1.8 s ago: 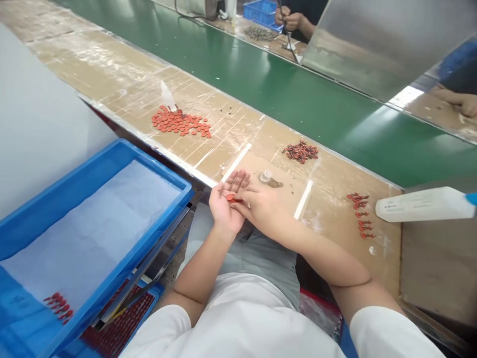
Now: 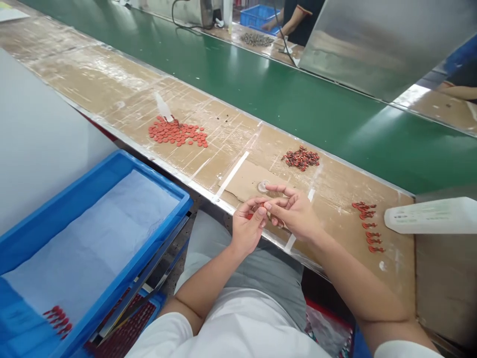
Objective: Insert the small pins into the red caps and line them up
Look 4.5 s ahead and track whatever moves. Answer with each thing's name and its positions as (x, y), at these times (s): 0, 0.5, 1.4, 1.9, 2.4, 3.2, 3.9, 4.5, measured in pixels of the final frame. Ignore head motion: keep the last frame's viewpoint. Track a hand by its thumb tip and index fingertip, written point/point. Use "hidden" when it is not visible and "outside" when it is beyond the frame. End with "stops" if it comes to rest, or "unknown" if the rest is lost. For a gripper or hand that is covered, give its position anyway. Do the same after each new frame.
round red cap: (263, 206) (263, 207) (257, 203) (247, 195) (245, 194) (250, 193) stops
small red and black pin: hidden hidden hidden hidden (282, 156) (279, 174) (276, 178) (274, 179)
left hand: (264, 209)/(264, 201) (262, 211)/(259, 196) (257, 206)/(246, 183) (247, 197)/(240, 184) (246, 196)/(240, 186) (249, 196)/(245, 189) stops
right hand: (267, 205)/(266, 188) (265, 208)/(261, 190) (260, 206)/(259, 186) (284, 157)/(287, 156) (281, 160)/(280, 156) (276, 176)/(276, 170) (274, 179)/(272, 176) (272, 181)/(270, 177)

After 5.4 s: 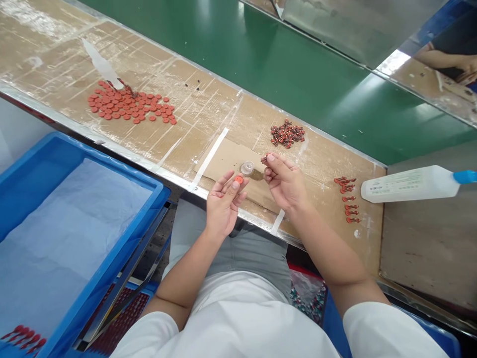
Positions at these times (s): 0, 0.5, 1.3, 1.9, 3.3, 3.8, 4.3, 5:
round red cap: (239, 180) (248, 186) stops
small red and black pin: (265, 159) (260, 181) (257, 183) (254, 184) (254, 185) (253, 185) (255, 184) (257, 182)
left hand: (238, 183)/(233, 173) (246, 189)/(241, 179) (246, 190)/(242, 179) (245, 190)/(240, 181) (247, 192)/(239, 183) (246, 193)/(233, 173) stops
right hand: (268, 157)/(265, 155) (260, 189)/(266, 179) (257, 190)/(261, 182) (255, 192)/(258, 184) (253, 194)/(255, 184) (252, 191)/(253, 183) (254, 192)/(255, 184) (255, 189)/(257, 179)

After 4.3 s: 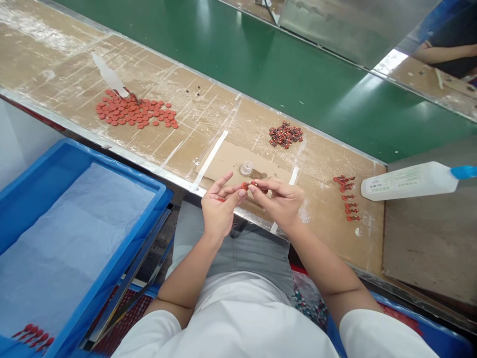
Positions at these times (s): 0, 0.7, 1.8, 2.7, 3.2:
round red cap: (244, 186) (245, 187) (263, 193) (273, 195) (257, 201)
small red and black pin: (253, 183) (254, 181) (267, 188) (282, 190) (278, 201)
left hand: (244, 191)/(232, 173) (247, 192)/(233, 176) (255, 200)/(245, 190) (268, 198)/(259, 188) (276, 202)/(267, 194)
right hand: (252, 190)/(252, 183) (253, 188)/(255, 179) (259, 197)/(265, 188) (275, 196)/(281, 189) (283, 201)/(287, 198)

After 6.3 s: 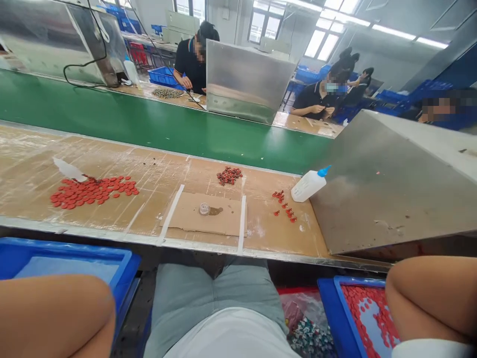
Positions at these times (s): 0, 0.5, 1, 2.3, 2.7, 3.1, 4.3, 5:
round red cap: hidden hidden hidden (191, 227) (189, 225) (182, 224) (179, 223) (187, 220)
small red and black pin: hidden hidden hidden hidden hidden hidden (217, 184) (209, 197)
round red cap: hidden hidden (149, 229) (182, 235) hidden hidden hidden hidden

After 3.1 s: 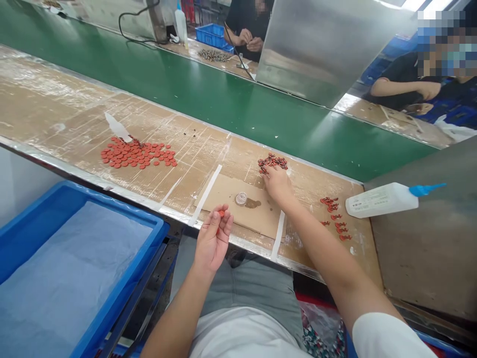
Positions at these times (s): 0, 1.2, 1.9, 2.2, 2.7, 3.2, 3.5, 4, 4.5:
round red cap: (221, 212) (219, 210) (227, 208) (228, 208) (227, 208) (227, 208) (231, 211) (236, 217) (236, 218)
small red and black pin: hidden (261, 172) (254, 187) (252, 190) (249, 192) (251, 189) (255, 189) (249, 212) (245, 216)
left hand: (218, 214)/(218, 209) (217, 213)/(216, 207) (227, 212)/(224, 204) (228, 212)/(226, 204) (227, 212)/(227, 204) (226, 211)/(225, 204) (229, 215)/(229, 208) (235, 219)/(235, 212) (234, 222)/(234, 214)
right hand: (265, 175)/(264, 168) (255, 176)/(253, 172) (252, 190)/(253, 183) (249, 192)/(249, 186) (247, 193)/(246, 190) (249, 192)/(250, 186) (257, 188)/(258, 185) (251, 216)/(255, 208) (245, 223)/(248, 215)

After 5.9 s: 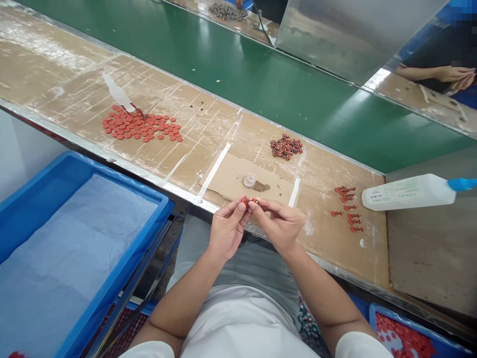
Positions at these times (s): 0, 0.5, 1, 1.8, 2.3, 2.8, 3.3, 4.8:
round red cap: (244, 201) (249, 204) (256, 208) (262, 210) (262, 210) (262, 210) (263, 212) (267, 225)
small red and black pin: (253, 201) (257, 204) (264, 207) (269, 205) (270, 206) (271, 209) (272, 212) (273, 216)
left hand: (243, 204)/(243, 198) (248, 207)/(248, 201) (257, 212)/(254, 204) (262, 216)/(259, 206) (262, 213)/(257, 206) (262, 212)/(251, 205) (265, 216)/(249, 197) (267, 226)/(247, 205)
right hand: (252, 208)/(256, 200) (255, 210)/(259, 203) (262, 214)/(267, 207) (268, 213)/(271, 203) (268, 213)/(271, 205) (267, 214)/(269, 209) (269, 215)/(269, 211) (268, 226)/(271, 216)

